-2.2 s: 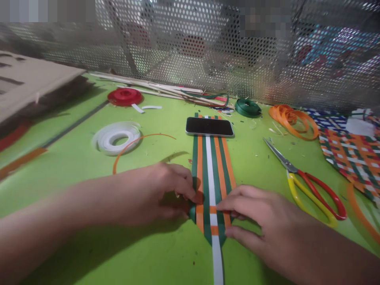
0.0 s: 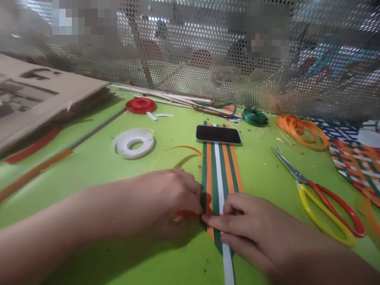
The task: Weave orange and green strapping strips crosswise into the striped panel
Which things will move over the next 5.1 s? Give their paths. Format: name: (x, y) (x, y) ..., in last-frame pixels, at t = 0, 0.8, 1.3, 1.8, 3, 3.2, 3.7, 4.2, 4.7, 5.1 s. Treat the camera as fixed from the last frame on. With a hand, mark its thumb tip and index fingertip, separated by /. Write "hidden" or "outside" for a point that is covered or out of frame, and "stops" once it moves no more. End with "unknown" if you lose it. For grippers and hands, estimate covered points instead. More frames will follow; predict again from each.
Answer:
orange strapping strip: (169, 150) (194, 152) (204, 152) (210, 154) (207, 153) stops
left hand: (181, 222)/(199, 229) (196, 205)/(197, 215) (196, 211)/(193, 214) (196, 212)/(215, 167) (204, 209)/(215, 177) (203, 209)/(215, 176) (202, 211)/(216, 177) (201, 212)/(216, 177) (201, 213)/(214, 177) (203, 209)/(215, 177)
right hand: (220, 240)/(204, 235) (219, 238)/(205, 233) (221, 240)/(201, 233) (220, 240)/(200, 228) (219, 241)/(204, 236) (219, 240)/(204, 235) (220, 240)/(201, 231) (221, 239)/(202, 233) (222, 237)/(201, 230) (222, 237)/(204, 233)

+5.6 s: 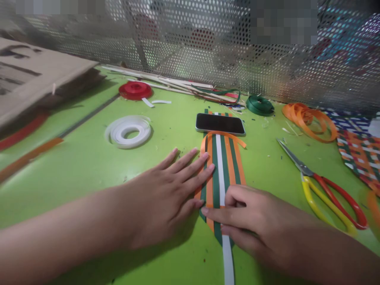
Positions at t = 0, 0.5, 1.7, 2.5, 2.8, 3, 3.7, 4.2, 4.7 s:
orange strapping strip: (204, 143) (203, 144) (203, 143) (203, 141) (206, 137) (204, 138) (194, 147) (174, 142) (158, 180)
left hand: (202, 202)/(215, 170) (201, 202)/(215, 172) (204, 201)/(213, 171) (208, 197)/(214, 161) (207, 197)/(210, 154) (206, 199)/(208, 147) (205, 155)/(210, 132) (191, 126)/(195, 122) (188, 157)/(188, 160)
right hand: (220, 228)/(205, 225) (221, 229)/(205, 226) (221, 231)/(202, 223) (221, 227)/(204, 223) (221, 229)/(204, 222) (221, 233)/(201, 222) stops

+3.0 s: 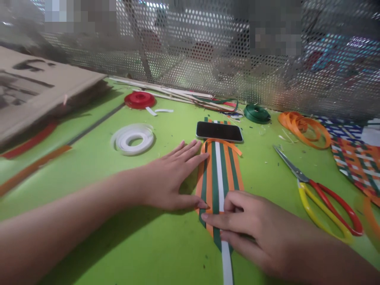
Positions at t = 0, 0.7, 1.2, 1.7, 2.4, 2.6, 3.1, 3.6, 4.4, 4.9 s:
orange strapping strip: (204, 146) (194, 154) (176, 150) (159, 186) (150, 198) (149, 201) (159, 208) (160, 200) (180, 206) (176, 203)
left hand: (206, 205)/(207, 154) (205, 162)/(210, 140) (192, 135)/(196, 131) (188, 164)/(188, 166) (183, 165)/(190, 169) (181, 166)/(192, 162) (195, 163)/(195, 159) (199, 158)/(200, 154) (201, 163)/(195, 170) (209, 157)/(203, 162)

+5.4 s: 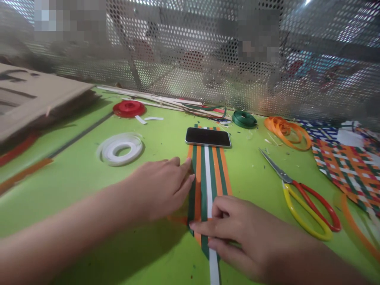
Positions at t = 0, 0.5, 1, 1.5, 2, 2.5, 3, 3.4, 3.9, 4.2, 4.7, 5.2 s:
orange strapping strip: (175, 219) (177, 214) (184, 219) (191, 150) (192, 149) (191, 150) (192, 153) stops
left hand: (195, 174)/(191, 173) (199, 167)/(193, 161) (207, 177)/(193, 163) (207, 183)/(193, 165) (211, 182)/(196, 162) (208, 189)/(197, 160) (198, 208)/(204, 173) (199, 212)/(216, 186) (201, 216)/(220, 191) stops
right hand: (208, 249)/(192, 237) (208, 245)/(190, 233) (207, 248)/(190, 235) (207, 248)/(189, 237) (208, 246)/(190, 235) (209, 246)/(191, 236) (208, 246)/(190, 233) (212, 247)/(192, 227) (287, 192)/(291, 181) unknown

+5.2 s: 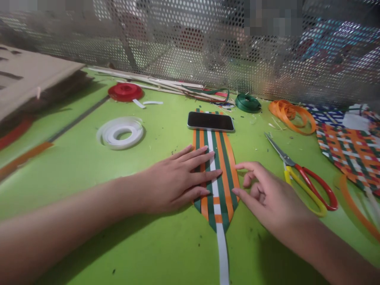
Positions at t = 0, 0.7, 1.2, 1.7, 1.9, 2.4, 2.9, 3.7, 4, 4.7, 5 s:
scissors with red and yellow handles: (293, 167) (292, 170) (303, 165) hidden (208, 180) (223, 173) (219, 180) (227, 177) (220, 188) (222, 188) (227, 186)
left hand: (206, 193)/(224, 175) (208, 186)/(223, 171) (199, 181)/(211, 169) (202, 184)/(211, 160) (201, 183)/(211, 159) (200, 184)/(212, 159) stops
right hand: (237, 188)/(235, 173) (284, 168)/(293, 171) (294, 164)/(296, 162) (260, 105)/(265, 177) (218, 121)/(226, 177) (219, 126)/(229, 173) (211, 134)/(228, 179) (221, 125)/(234, 170) (207, 133)/(226, 183) (211, 130)/(230, 186) (214, 130)/(236, 186)

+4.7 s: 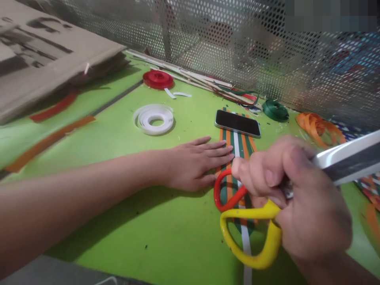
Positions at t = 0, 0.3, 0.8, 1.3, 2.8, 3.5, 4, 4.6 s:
scissors with red and yellow handles: (287, 192) (291, 190) (297, 201) (300, 202) (319, 195) stops
left hand: (219, 181)/(236, 161) (221, 181)/(235, 161) (220, 181)/(234, 159) (218, 180)/(235, 160) (220, 188)/(226, 151) (222, 190)/(227, 155) (222, 194)/(231, 158) (222, 201)/(241, 175)
right hand: (285, 134)/(294, 192) (292, 134)/(300, 193) (288, 141)/(295, 206) (288, 152)/(284, 204) (258, 224)/(245, 183) (253, 229)/(257, 179) (249, 228)/(263, 179) (247, 227)/(261, 179)

